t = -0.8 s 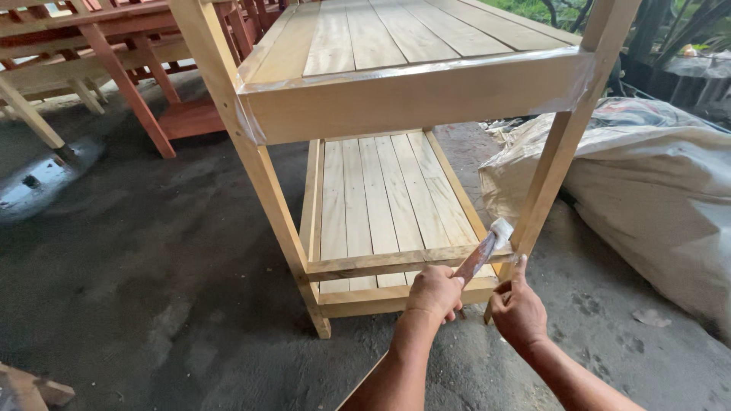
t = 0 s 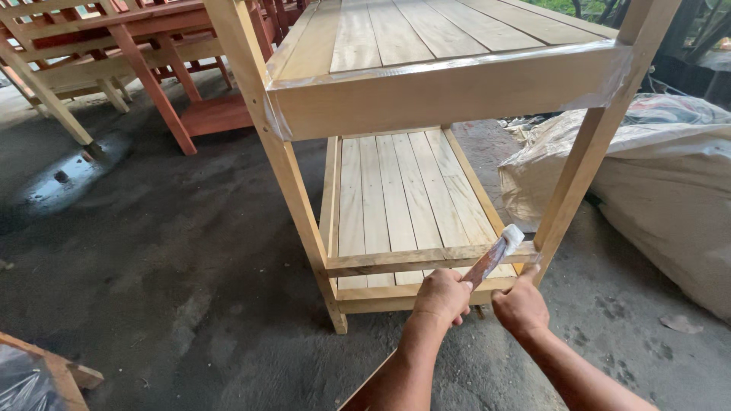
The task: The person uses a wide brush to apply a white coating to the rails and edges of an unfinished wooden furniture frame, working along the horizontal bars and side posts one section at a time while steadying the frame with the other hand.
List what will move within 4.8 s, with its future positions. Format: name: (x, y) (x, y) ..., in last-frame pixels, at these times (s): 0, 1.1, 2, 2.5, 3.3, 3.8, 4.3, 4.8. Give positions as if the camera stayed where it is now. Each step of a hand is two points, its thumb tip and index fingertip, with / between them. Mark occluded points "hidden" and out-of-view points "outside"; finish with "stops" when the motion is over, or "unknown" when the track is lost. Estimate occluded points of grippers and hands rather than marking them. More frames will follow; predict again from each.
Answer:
wooden stick with white paste on its tip: (484, 266) (490, 261) (499, 261) stops
left hand: (469, 282)/(470, 291) (475, 276)/(475, 282) (486, 277)/(483, 279) (483, 283)/(480, 288) stops
right hand: (493, 285)/(544, 258) (536, 263)/(541, 239) (516, 309)/(514, 294) (514, 306)/(511, 299) (518, 300)/(511, 293) (517, 307)/(511, 297) (524, 308)/(516, 295) (526, 307)/(516, 295)

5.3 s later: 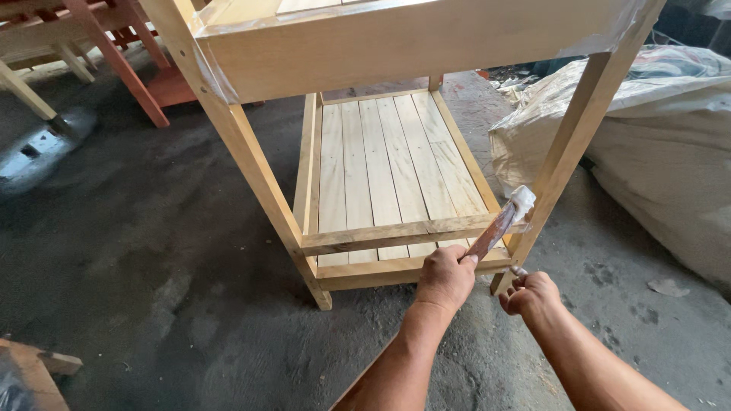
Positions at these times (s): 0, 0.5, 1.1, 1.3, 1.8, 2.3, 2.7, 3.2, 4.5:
right hand: (519, 273)/(513, 264) (511, 266)/(513, 255) (506, 259)/(509, 242) (500, 252)/(490, 249) (486, 273)/(497, 255) (478, 256)/(490, 241) (505, 253)/(507, 255) (534, 239)/(529, 196) (499, 270)/(509, 247)

